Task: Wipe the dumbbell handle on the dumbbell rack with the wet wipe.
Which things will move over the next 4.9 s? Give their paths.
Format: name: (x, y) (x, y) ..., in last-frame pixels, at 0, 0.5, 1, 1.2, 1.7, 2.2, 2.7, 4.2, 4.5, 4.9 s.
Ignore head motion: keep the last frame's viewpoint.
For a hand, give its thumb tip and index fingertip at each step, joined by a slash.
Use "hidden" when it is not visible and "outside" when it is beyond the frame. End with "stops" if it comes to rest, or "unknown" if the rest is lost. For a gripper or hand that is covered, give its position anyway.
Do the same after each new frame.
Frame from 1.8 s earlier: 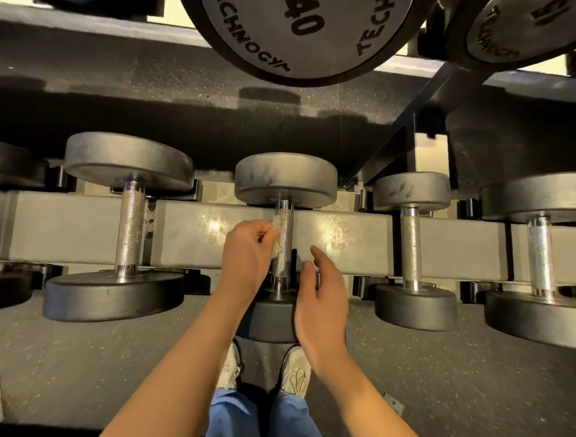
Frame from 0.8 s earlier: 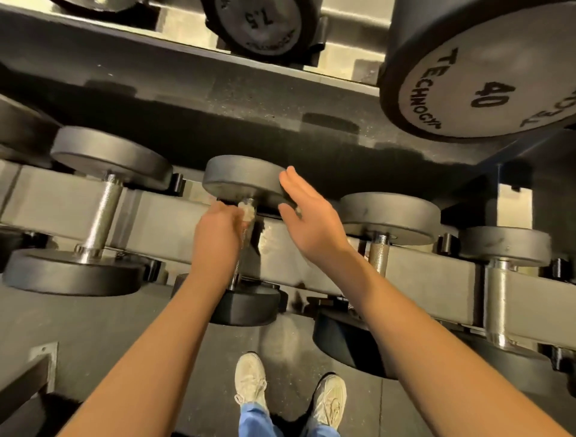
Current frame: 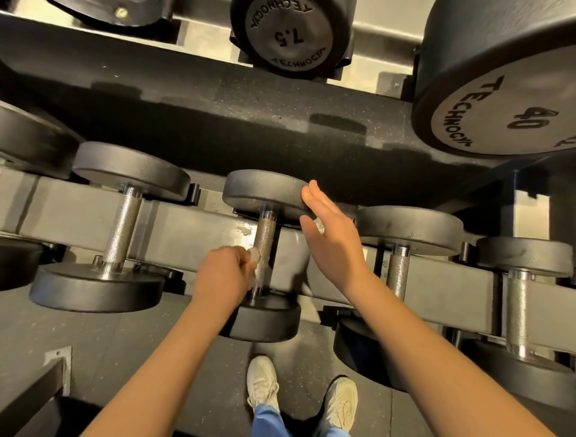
small white wet wipe: (256, 261) (248, 261) (265, 238) (277, 231) (281, 236) (276, 255) (264, 277) outside outside outside
left hand: (254, 258)/(249, 270) (248, 261)/(243, 272) (259, 225)/(265, 214) (246, 200)/(249, 174) (244, 207)/(250, 177) (242, 209)/(248, 176) (244, 209)/(248, 173) outside outside outside
right hand: (303, 215)/(305, 182) (299, 217)/(305, 183) (268, 240)/(268, 230) (280, 231)/(276, 226) (282, 236)/(277, 237) (276, 256)/(278, 253) (266, 278)/(265, 274) outside outside outside

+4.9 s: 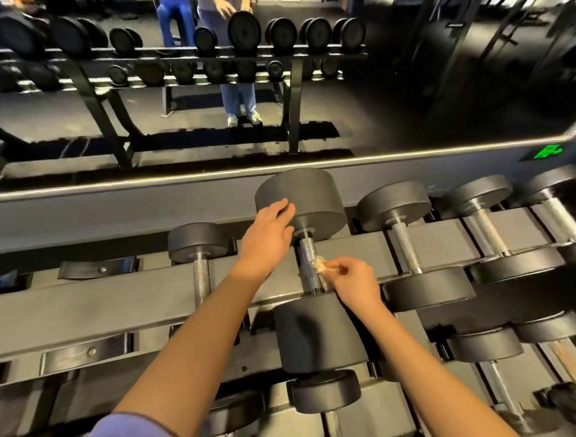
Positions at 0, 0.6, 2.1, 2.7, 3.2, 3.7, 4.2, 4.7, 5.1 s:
small white wet wipe: (320, 266) (305, 235) (311, 272) (316, 267) (317, 272) (313, 259) (306, 243) (302, 261) (306, 274)
left hand: (288, 222)/(291, 199) (284, 222)/(290, 201) (286, 226)/(289, 200) (288, 228)/(289, 200) (291, 242)/(293, 223) (310, 257)/(308, 246) (307, 246)/(299, 260) (300, 253)/(300, 269) (308, 268)/(298, 276)
right hand: (323, 269)/(323, 266) (308, 238)/(310, 243) (315, 271)/(313, 267) (317, 267)/(318, 267) (320, 268)/(319, 266) (319, 257)/(318, 248) (343, 266)/(335, 266) (346, 267)/(335, 271) (343, 263)/(333, 262)

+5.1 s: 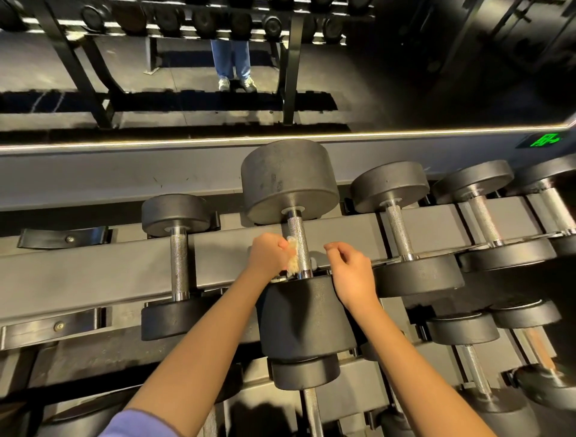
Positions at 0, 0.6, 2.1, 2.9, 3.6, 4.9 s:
small white wet wipe: (292, 255) (293, 254) (173, 236) (173, 255) (169, 255) (166, 249)
left hand: (295, 249)/(283, 257) (294, 248)/(285, 254) (169, 238)/(171, 248) (171, 258)/(168, 267) (170, 247)/(168, 256) (167, 245)/(166, 255)
right hand: (332, 246)/(322, 244) (318, 252)/(317, 245) (191, 281)/(208, 262) (172, 302)/(209, 278) (164, 295)/(200, 287) (148, 312)/(208, 279)

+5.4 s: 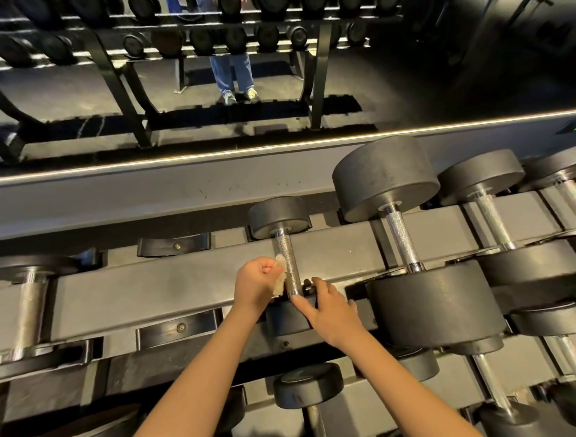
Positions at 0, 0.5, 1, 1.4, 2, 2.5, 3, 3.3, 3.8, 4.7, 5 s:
small white wet wipe: (280, 273) (297, 259) (290, 252) (292, 262) (297, 271) (298, 267) (291, 245) (286, 258) (288, 261) (255, 386) outside
left hand: (281, 265)/(284, 276) (288, 245)/(291, 248) (268, 231)/(270, 214) (268, 233)/(270, 215) (274, 236)/(270, 213) (270, 237)/(269, 213) (268, 237)/(269, 211) (265, 238)/(268, 211) (263, 241)/(269, 212) (203, 418)/(207, 391) (199, 432)/(201, 400)
right hand: (292, 294)/(311, 277) (300, 254)/(301, 255) (290, 250)/(291, 251) (292, 264)/(294, 266) (296, 270)/(297, 271) (297, 264)/(299, 266) (290, 245)/(292, 245) (289, 259)/(290, 258) (291, 265)/(291, 269) (259, 395)/(260, 398) outside

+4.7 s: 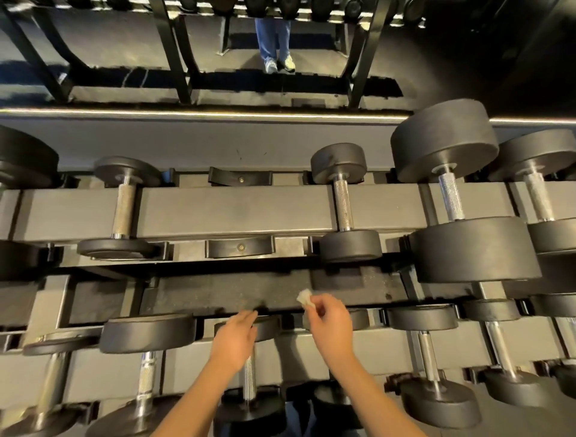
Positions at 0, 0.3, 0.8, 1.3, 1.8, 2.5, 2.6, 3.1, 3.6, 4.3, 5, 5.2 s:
small white wet wipe: (305, 299) (291, 342) (264, 391) (256, 363) (255, 378) (253, 351) (251, 350) (251, 353) (246, 385) (243, 374) (244, 382) (243, 361)
left hand: (254, 322)/(255, 304) (248, 333)/(249, 312) (244, 343)/(251, 316) (248, 340)/(249, 311) (247, 341)/(250, 311) (245, 339)/(247, 309) (241, 343)/(241, 314) (233, 361)/(230, 335) (235, 384)/(241, 368) (246, 368)/(245, 379) (247, 368)/(242, 387) (245, 356)/(243, 367)
right hand: (308, 306)/(309, 308) (293, 343)/(294, 345) (266, 389)/(267, 389) (257, 362)/(259, 358) (257, 374)/(257, 378) (251, 349)/(252, 355) (251, 349)/(251, 353) (251, 347)/(251, 351) (248, 380)/(247, 376) (264, 384)/(260, 378) (267, 387)/(264, 380) (266, 388)/(263, 380)

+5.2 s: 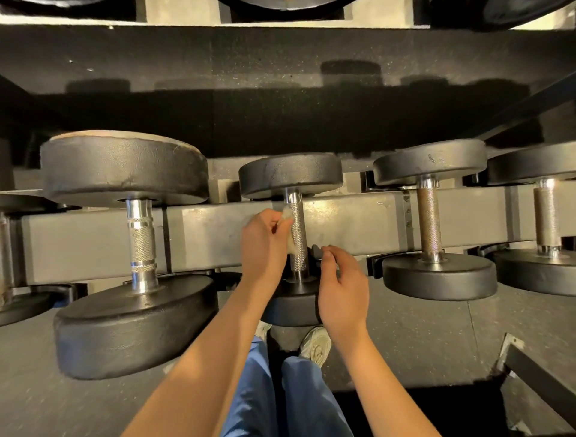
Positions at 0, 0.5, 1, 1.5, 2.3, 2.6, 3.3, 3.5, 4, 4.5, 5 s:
small white wet wipe: (288, 221) (281, 268) (115, 223) (129, 233) (125, 216) (141, 255) (138, 265) (150, 237) (147, 247) (151, 254) (147, 260)
left hand: (290, 214)/(288, 229) (281, 252)/(274, 267) (116, 227)/(121, 228) (130, 228)/(130, 237) (130, 213)/(132, 231) (135, 246)/(136, 251) (133, 250)/(138, 237) (79, 211)/(90, 195) (65, 203)/(59, 160) (72, 204)/(60, 159) (70, 208)/(51, 157)
right hand: (330, 252)/(319, 246) (310, 251)/(309, 236) (185, 250)/(190, 227) (149, 259)/(166, 234) (155, 265)/(159, 242) (169, 266)/(167, 248) (144, 247)/(125, 244) (169, 227)/(145, 224) (144, 228)/(145, 239) (149, 238)/(148, 243) (139, 254)/(147, 244)

